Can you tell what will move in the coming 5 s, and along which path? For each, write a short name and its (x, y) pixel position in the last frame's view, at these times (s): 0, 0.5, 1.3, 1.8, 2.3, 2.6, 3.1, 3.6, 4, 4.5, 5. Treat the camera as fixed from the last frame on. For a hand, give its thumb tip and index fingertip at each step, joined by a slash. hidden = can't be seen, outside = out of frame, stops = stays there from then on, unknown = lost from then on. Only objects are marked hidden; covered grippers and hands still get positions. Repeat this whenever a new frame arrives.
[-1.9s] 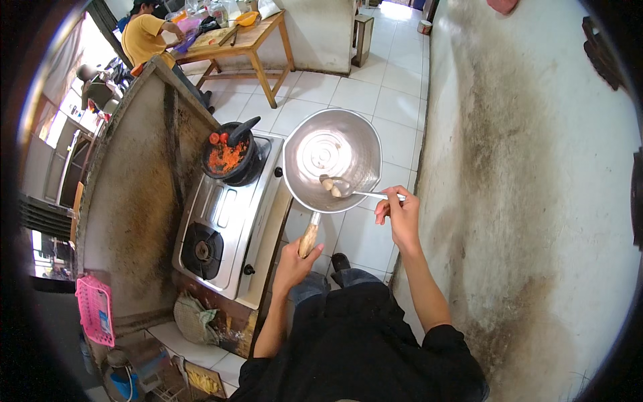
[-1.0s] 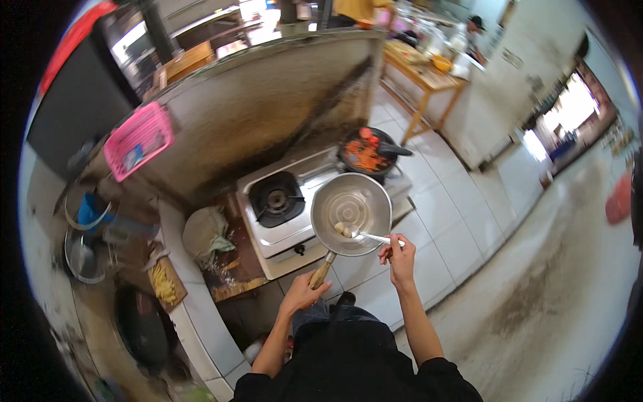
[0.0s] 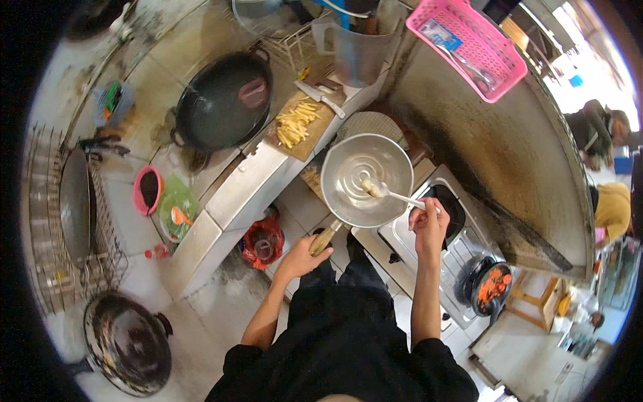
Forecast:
metal saucepan with wooden handle: (367, 181) (317, 189) (308, 190) (346, 189) (432, 202) (446, 217) (442, 217) (441, 217) (445, 216) (420, 196) (278, 179)
metal spoon: (396, 196) (347, 199) (356, 187) (414, 183) (472, 211) (484, 223) (483, 227) (481, 228) (482, 231) (475, 212) (362, 161)
garlic cloves: (369, 186) (318, 205) (325, 193) (385, 180) (454, 198) (470, 208) (469, 211) (469, 212) (470, 215) (457, 199) (327, 163)
left hand: (332, 252)/(322, 248) (322, 271)/(313, 271) (317, 266)/(308, 268) (335, 260)/(324, 258) (396, 251)/(387, 242) (411, 253)/(402, 246) (401, 247)/(395, 237) (399, 246)/(396, 230) (403, 243)/(401, 231) (379, 243)/(373, 232) (276, 259)/(265, 253)
right hand: (430, 199)/(418, 203) (374, 184)/(365, 193) (383, 171)/(374, 183) (444, 181)/(433, 187) (496, 219)/(487, 218) (503, 235)/(496, 233) (501, 239)/(494, 237) (500, 240)/(492, 238) (500, 243)/(492, 241) (500, 222)/(491, 220) (403, 150)/(391, 159)

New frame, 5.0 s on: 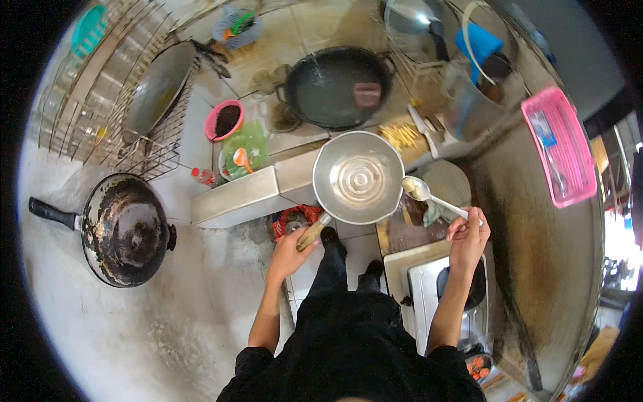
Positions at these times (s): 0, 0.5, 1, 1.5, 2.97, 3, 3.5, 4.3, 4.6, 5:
metal saucepan with wooden handle: (358, 178) (267, 143) (275, 140) (293, 143) (296, 146) (296, 147) (285, 140) stops
metal spoon: (440, 202) (368, 139) (362, 133) (360, 136) (367, 147) (367, 147) (372, 152) (408, 195) (443, 224) (468, 245)
garlic cloves: (412, 188) (341, 130) (340, 123) (337, 125) (347, 134) (346, 135) (351, 139) (392, 175) (428, 200) (455, 222)
left hand: (317, 244)/(310, 234) (243, 202)/(239, 200) (241, 184)/(238, 181) (254, 176)/(251, 169) (254, 177)/(254, 175) (254, 176)/(254, 175) (246, 150)/(249, 148) (312, 158)/(316, 159) (343, 167)/(347, 169) (377, 201)/(376, 200)
right hand: (476, 210)/(464, 212) (407, 139)/(395, 144) (399, 135)/(387, 139) (395, 140)/(384, 143) (403, 152)/(390, 154) (403, 152)/(391, 154) (406, 160)/(395, 161) (441, 215)/(426, 213) (471, 250)/(459, 245) (493, 268)/(481, 264)

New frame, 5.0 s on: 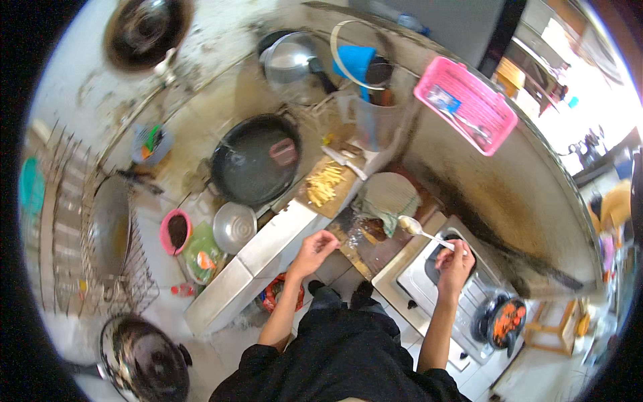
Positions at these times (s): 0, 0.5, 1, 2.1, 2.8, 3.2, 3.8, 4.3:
metal spoon: (429, 236) (336, 210) (275, 216) (242, 220) (264, 219) (301, 218) (326, 210) (322, 205)
garlic cloves: (408, 224) (313, 212) (255, 225) (227, 230) (248, 230) (283, 222) (308, 212) (301, 206)
left hand: (336, 244)/(335, 243) (251, 277)/(251, 277) (214, 293)/(217, 290) (205, 284)/(206, 281) (207, 285)/(211, 283) (229, 290)/(235, 289) (248, 295)/(253, 299) (237, 254)/(245, 262)
right hand: (461, 240)/(449, 244) (367, 194)/(360, 204) (298, 192)/(295, 202) (260, 194)/(260, 204) (283, 195)/(281, 206) (325, 200)/(320, 210) (352, 197)/(345, 206) (356, 194)/(346, 204)

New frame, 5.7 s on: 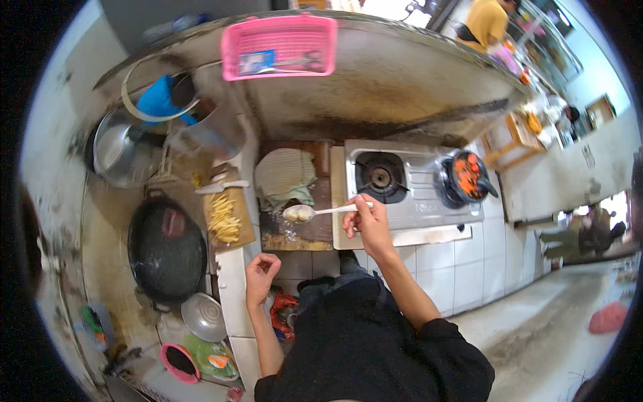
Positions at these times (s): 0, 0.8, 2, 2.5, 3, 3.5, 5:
metal spoon: (325, 211) (465, 187) (485, 203) (490, 199) stops
garlic cloves: (296, 214) (426, 187) (475, 196) (480, 194) (479, 194) (480, 194) (474, 189)
left hand: (278, 263)/(275, 264) (389, 220)/(386, 220) (380, 235)/(377, 233) (381, 233)/(378, 232) (379, 235)/(376, 235) (378, 237)/(376, 237) (376, 245)/(374, 242)
right hand: (359, 197)/(347, 206) (467, 199)/(456, 201) (493, 216)/(488, 217) (495, 211)/(489, 212) (495, 208)/(489, 210) (496, 207)/(489, 210) (488, 204)/(484, 206)

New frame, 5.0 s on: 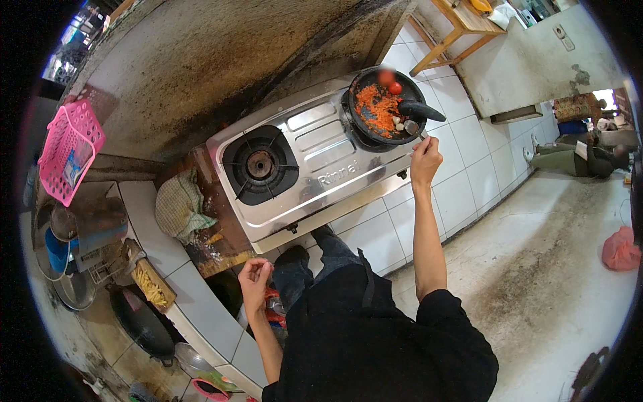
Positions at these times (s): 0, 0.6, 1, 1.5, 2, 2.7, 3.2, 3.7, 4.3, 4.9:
metal spoon: (418, 135) (350, 131) (158, 282) (175, 367) (190, 359) (188, 362) (188, 362) (188, 362) (188, 362) hidden
wooden cutting board with potato strips: (150, 280) (150, 280) (150, 280) (150, 280) (150, 280) (150, 280) (150, 280) (150, 280) (151, 279) (166, 265)
kitchen knife with white handle: (135, 261) (135, 261) (135, 261) (135, 261) (135, 261) (135, 261) (135, 261) (135, 261) (139, 260) (156, 241)
left hand: (269, 265)/(266, 262) (249, 270)/(247, 269) (220, 349)/(220, 348) (224, 388)/(227, 386) (223, 381)/(224, 378) (189, 359)/(190, 358) (175, 336)/(177, 333) (165, 309)/(157, 304) (157, 296)/(150, 293) (173, 287)/(161, 280)
right hand: (427, 138)/(422, 143) (396, 127)/(381, 132) (184, 220)/(186, 228) (181, 340)/(184, 339) (195, 342)/(195, 339) (169, 308)/(169, 303) (177, 273)/(180, 269) (163, 255)/(166, 252) (166, 257)/(167, 254) (188, 247)/(189, 239)

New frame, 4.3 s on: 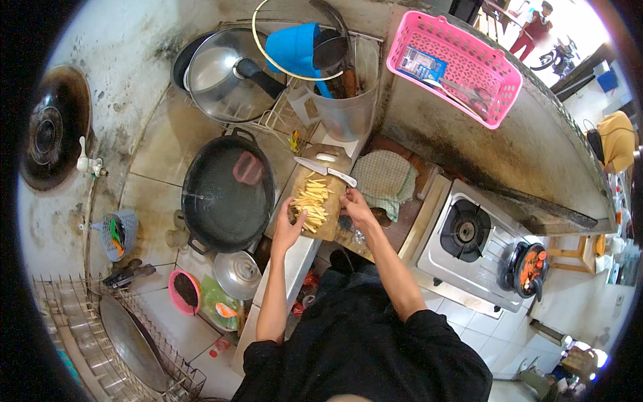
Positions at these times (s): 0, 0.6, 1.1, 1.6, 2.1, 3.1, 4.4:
wooden cutting board with potato strips: (318, 196) (363, 213) (437, 235) (466, 235) (467, 231) stops
kitchen knife with white handle: (325, 171) (378, 189) (454, 217) (480, 219) stops
left hand: (305, 212)/(293, 198) (345, 231)/(335, 211) (418, 248)/(413, 229) (452, 250)/(447, 233) (454, 248)/(450, 231) (445, 247)/(442, 234) (447, 237)/(450, 230)
right hand: (340, 195)/(340, 193) (382, 219)/(384, 214) (446, 244)/(445, 239) (471, 243)/(471, 239) (472, 238)/(471, 234) (478, 241)/(477, 242) (475, 254)/(476, 253)

